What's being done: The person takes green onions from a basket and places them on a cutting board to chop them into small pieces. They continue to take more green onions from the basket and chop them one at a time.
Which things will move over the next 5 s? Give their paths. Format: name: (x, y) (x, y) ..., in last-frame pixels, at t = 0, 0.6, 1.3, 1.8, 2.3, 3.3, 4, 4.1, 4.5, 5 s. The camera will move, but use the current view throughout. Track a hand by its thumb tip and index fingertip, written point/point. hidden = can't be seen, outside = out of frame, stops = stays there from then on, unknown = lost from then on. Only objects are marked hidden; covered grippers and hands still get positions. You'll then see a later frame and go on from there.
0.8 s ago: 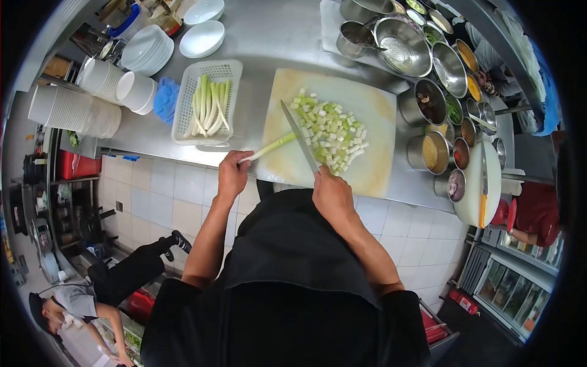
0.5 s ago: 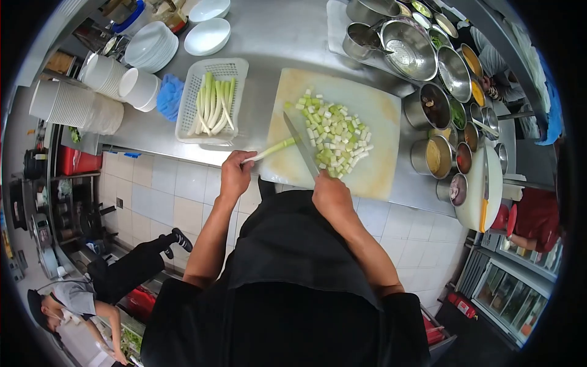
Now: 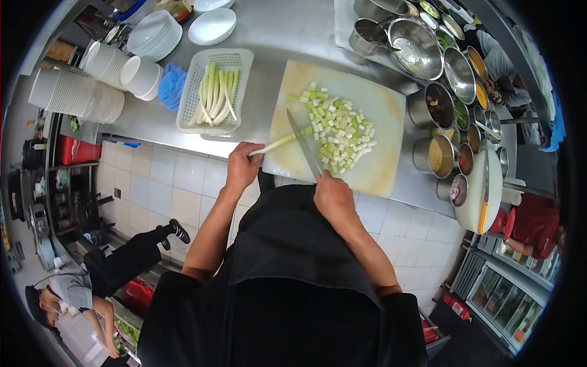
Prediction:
thick green onion stalk: (278, 143) (280, 146) (284, 149) (285, 150) (287, 152) (288, 152) hidden hidden hidden hidden
thin green onion stalk: (228, 97) (228, 97) (228, 97) (228, 97) (228, 97) (228, 97) (223, 86) (222, 84) (219, 77) (280, 140)
left hand: (258, 153)/(262, 143) (269, 152)/(273, 142) (278, 154)/(283, 145) (276, 153)/(277, 144) (281, 155)/(282, 147) (286, 155)/(281, 148) (230, 100)/(220, 100) (229, 99)/(219, 101) (213, 94)/(211, 94) (266, 150)/(264, 147)
right hand: (323, 179)/(325, 178) (320, 177)/(323, 180) (323, 176)/(329, 180) (320, 176)/(325, 180) (315, 179)/(320, 183) (311, 181)/(317, 186) (322, 167)/(328, 169) (323, 167)/(327, 170) (323, 168)/(328, 170) (315, 174)/(320, 177)

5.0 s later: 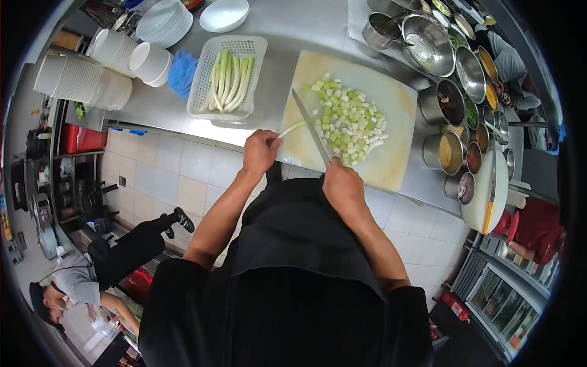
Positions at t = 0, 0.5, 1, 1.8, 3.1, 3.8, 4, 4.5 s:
steel cleaver knife: (313, 129) (309, 133) (320, 132) (321, 139) (327, 141) (317, 137) stops
curved green onion stalk: hidden hidden hidden hidden (225, 69) (285, 138) stops
left hand: (278, 139)/(276, 135) (285, 137)/(282, 133) (280, 143)/(277, 136) (296, 136)/(295, 131) (222, 84)/(218, 85) (267, 143)/(268, 136) (270, 144)/(271, 136) (277, 144)/(278, 137)
right hand: (329, 163)/(333, 166) (327, 169)/(331, 171) (335, 170)/(339, 174) (337, 174)/(342, 179) (341, 165)/(345, 171) (332, 167)/(337, 172) (334, 171)/(337, 175) (331, 174)/(337, 179)

